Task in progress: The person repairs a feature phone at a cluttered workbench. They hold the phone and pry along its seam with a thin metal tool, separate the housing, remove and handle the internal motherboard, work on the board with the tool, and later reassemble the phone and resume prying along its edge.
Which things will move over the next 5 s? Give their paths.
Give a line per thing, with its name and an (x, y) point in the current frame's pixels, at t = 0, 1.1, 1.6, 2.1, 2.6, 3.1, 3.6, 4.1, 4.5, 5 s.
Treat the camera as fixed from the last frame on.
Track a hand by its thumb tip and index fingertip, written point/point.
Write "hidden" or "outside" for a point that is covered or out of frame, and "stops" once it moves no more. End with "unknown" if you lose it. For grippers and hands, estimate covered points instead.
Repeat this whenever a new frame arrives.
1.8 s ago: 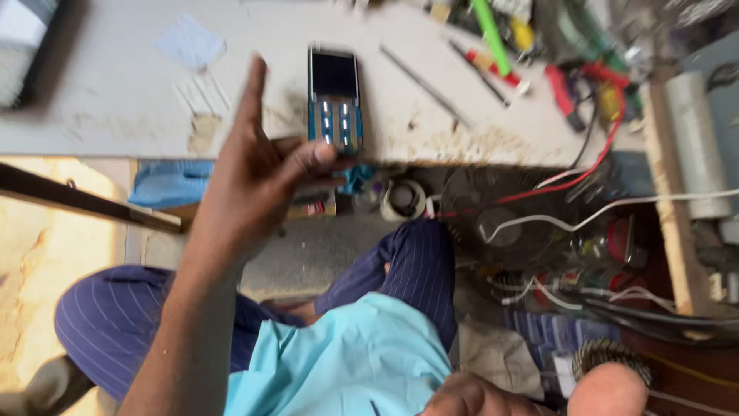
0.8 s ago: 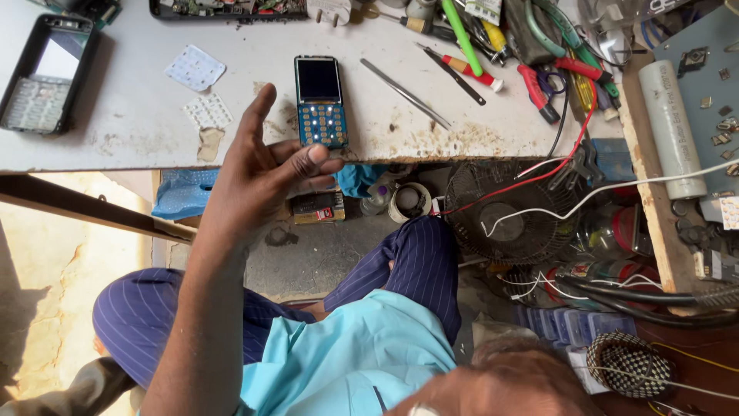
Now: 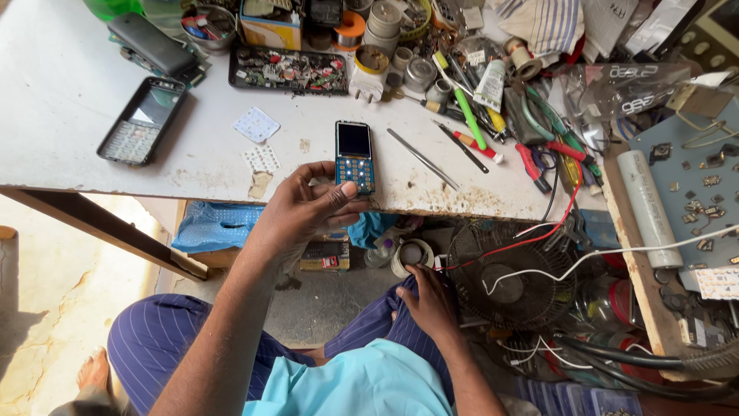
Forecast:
caseless feature phone with blue circuit board: (354, 157) (368, 114) (361, 107) (354, 113) (345, 107) stops
thin silver metal tweezers: (423, 159) (423, 159) (423, 159) (423, 159) (423, 159) (445, 114) (383, 169) stops
left hand: (348, 185)/(341, 169) (361, 159)/(352, 127) (352, 126)/(348, 117) (354, 113)/(354, 99) (345, 106)/(342, 94) (339, 103)/(333, 90) stops
right hand: (394, 288)/(406, 263) (407, 155)/(394, 139) (381, 138)/(372, 135) (374, 142)/(367, 137) (425, 158)/(433, 127) (445, 122)/(447, 108) (370, 166)/(378, 163) (363, 166)/(369, 161) stops

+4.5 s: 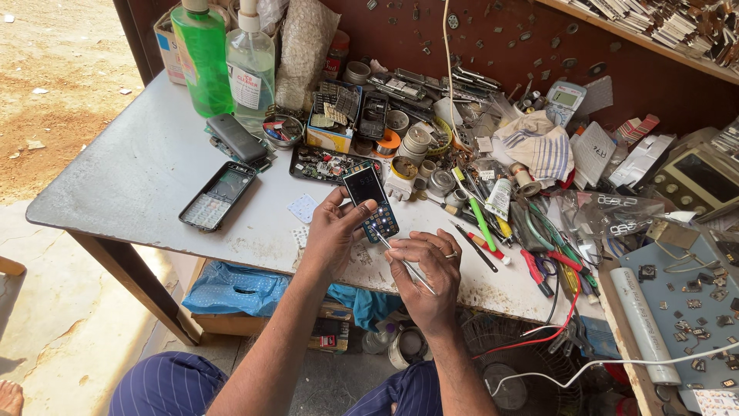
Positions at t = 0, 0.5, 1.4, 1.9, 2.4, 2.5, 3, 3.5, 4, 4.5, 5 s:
thin silver metal tweezers: (404, 262) (404, 265) (413, 264) (413, 264) (411, 264) (412, 264) (420, 264) (420, 263) (421, 264) (418, 265) (408, 270)
right hand: (388, 257)/(395, 253) (387, 259)/(394, 256) (397, 258)/(407, 258) (397, 257)/(406, 258) (396, 257)/(405, 257) (398, 258)/(407, 258) (403, 254)/(413, 256) (404, 253)/(414, 255) (405, 253)/(416, 254) (402, 259)/(414, 261) (392, 264)/(402, 263)

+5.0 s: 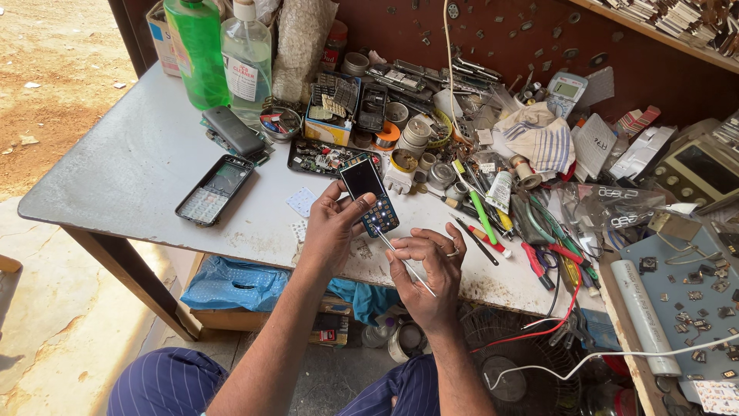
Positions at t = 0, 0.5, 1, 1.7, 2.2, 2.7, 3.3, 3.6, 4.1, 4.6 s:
right hand: (388, 256)/(399, 255) (388, 255)/(398, 254) (396, 253)/(406, 254) (398, 252)/(407, 253) (404, 249)/(413, 251) (403, 249)/(414, 252) (391, 257)/(400, 257) (391, 258)/(399, 257) (399, 255)/(409, 256) (398, 254)/(408, 256)

